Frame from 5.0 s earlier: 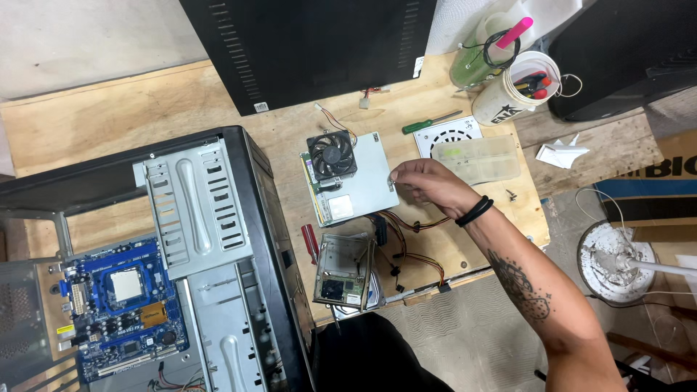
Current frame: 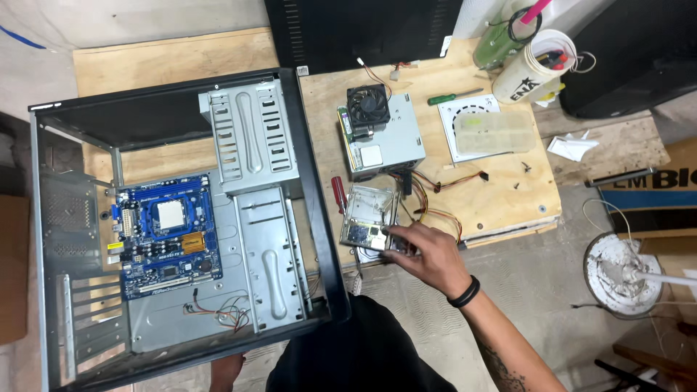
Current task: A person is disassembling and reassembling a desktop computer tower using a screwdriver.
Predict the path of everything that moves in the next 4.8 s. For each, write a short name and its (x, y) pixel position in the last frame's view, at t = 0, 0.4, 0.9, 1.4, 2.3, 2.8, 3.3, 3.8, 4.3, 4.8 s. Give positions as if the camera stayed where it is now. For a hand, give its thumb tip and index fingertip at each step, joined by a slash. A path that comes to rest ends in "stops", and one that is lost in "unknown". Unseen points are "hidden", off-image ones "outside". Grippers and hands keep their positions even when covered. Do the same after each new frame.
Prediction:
red-handled screwdriver: (341, 204) (341, 204) (341, 204) (368, 248) (368, 196) (387, 172) (172, 165) (86, 107) (109, 122) (113, 138)
hard drive in metal caddy: (368, 219) (381, 220) (382, 212) stops
left hand: (247, 372)/(253, 374) (216, 368)/(217, 368) (206, 383)/(208, 383) outside/(217, 387) outside (169, 363)/(170, 353) outside/(0, 198) (87, 156)/(75, 155) (75, 147)/(85, 146) (30, 135)/(41, 113)
right hand: (386, 252)/(388, 230) (407, 242)/(407, 221) (368, 277)/(366, 268) (378, 264)/(387, 279) (356, 204)/(362, 204) (370, 191)/(372, 189) (166, 177)/(156, 154) (24, 124)/(12, 89) (61, 135)/(65, 118) (83, 151)/(79, 136)

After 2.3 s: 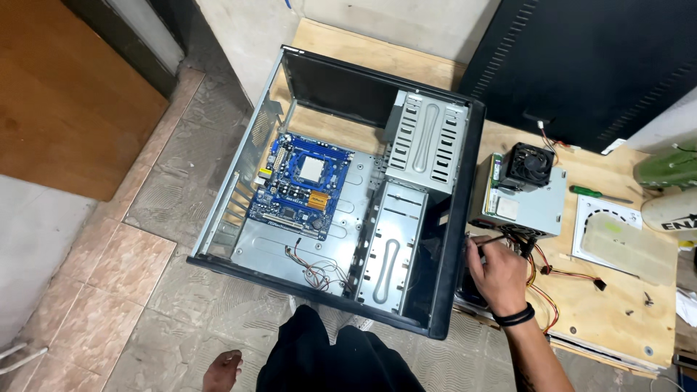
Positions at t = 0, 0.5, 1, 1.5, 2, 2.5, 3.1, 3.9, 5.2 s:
red-handled screwdriver: (482, 242) (519, 230) (364, 135) (338, 64) (327, 80) (318, 93) (317, 91) hidden (279, 98)
left hand: (241, 351)/(243, 351) (224, 287)/(226, 280) (233, 114)/(248, 100) (310, 99)/(302, 94) (297, 88)/(300, 90) (286, 67)/(299, 55) (292, 79)/(307, 59) (291, 90)/(309, 82) (254, 62)/(280, 76)
right hand: (471, 243)/(474, 246) (493, 238)/(492, 237) (370, 142)/(367, 121) (309, 60)/(320, 34) (300, 76)/(308, 66) (300, 94)/(303, 82) (309, 103)/(310, 89) (297, 113)/(297, 113) (287, 96)/(277, 93)

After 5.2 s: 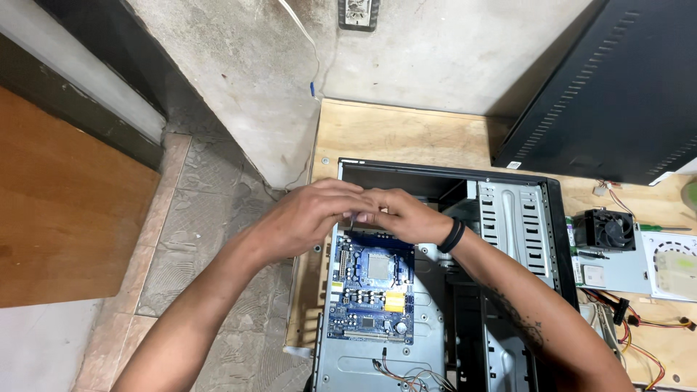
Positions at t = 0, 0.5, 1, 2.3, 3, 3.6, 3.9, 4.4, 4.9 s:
red-handled screwdriver: (354, 218) hidden hidden (359, 212) (358, 206) (366, 208) (364, 209) (361, 211) (422, 193)
left hand: (346, 207)/(370, 211) (378, 214)/(372, 202) (350, 213)/(370, 214) (391, 224)/(366, 196) (383, 216)/(362, 200) (371, 215)/(358, 203) (372, 217)/(369, 206) (374, 227)/(353, 202) (333, 226)/(337, 218)
right hand: (361, 213)/(346, 209) (352, 221)/(360, 202) (361, 216)/(358, 208) (355, 223)/(357, 207) (356, 219)/(362, 208) (348, 220)/(354, 207) (357, 218)/(350, 214) (353, 227)/(353, 208) (421, 198)/(413, 171)

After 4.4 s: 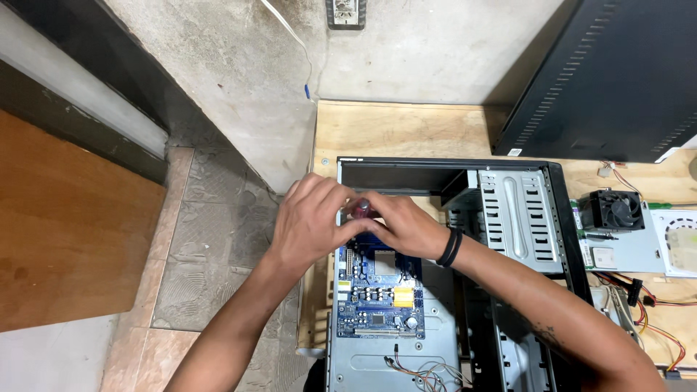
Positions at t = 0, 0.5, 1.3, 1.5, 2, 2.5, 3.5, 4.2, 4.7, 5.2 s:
red-handled screwdriver: (362, 208) (420, 185) outside (624, 313) (622, 371) (693, 362) outside (688, 262) outside outside
left hand: (375, 223)/(353, 199) (334, 225)/(338, 216) (450, 268)/(450, 264) (513, 297)/(506, 296) (619, 372)/(568, 366) outside/(678, 369) outside outside (689, 277)/outside outside
right hand: (354, 224)/(353, 206) (419, 190)/(410, 163) (696, 263)/(684, 204) (592, 320)/(584, 304) (591, 377)/(580, 358) (677, 375)/(686, 374) outside outside/(694, 261) outside outside

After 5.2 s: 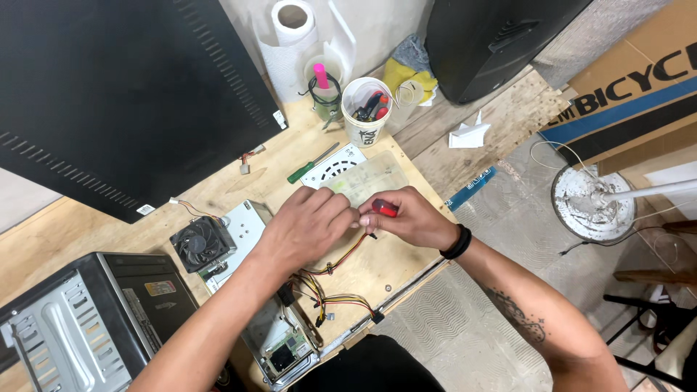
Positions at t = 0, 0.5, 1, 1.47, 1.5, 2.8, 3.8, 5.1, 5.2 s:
red-handled screwdriver: (382, 209) (380, 208) (380, 186) (369, 182) (369, 181) outside outside outside outside
left hand: (353, 221)/(340, 218) (350, 222)/(336, 225) (230, 331)/(216, 310) outside outside outside outside outside outside
right hand: (361, 223)/(357, 218) (362, 231)/(360, 228) (372, 190)/(376, 191) (363, 184)/(364, 182) (362, 183)/(364, 182) outside outside outside outside

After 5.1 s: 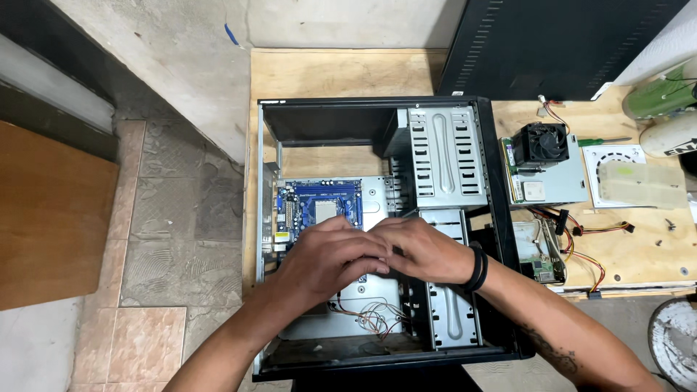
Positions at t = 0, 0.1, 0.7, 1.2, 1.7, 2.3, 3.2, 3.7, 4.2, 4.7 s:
red-handled screwdriver: (384, 254) (384, 256) (388, 248) (371, 252) (374, 244) hidden hidden hidden (368, 246) (373, 249)
left hand: (387, 264)/(388, 259) (393, 271)/(383, 255) (368, 244)/(392, 246) (391, 251)/(378, 240) (375, 255)/(385, 227) (374, 249)/(391, 236) (394, 258)/(391, 235) (376, 244)/(381, 247) (387, 249)/(382, 237) (382, 252)/(383, 252)
right hand: (375, 260)/(390, 260) (376, 271)/(385, 254) (375, 255)/(381, 253) (368, 258)/(380, 247) (374, 260)/(363, 254) (375, 256)/(368, 257) (373, 258)/(376, 244) (370, 263)/(372, 259) (363, 264)/(376, 260) (373, 255)/(376, 244)

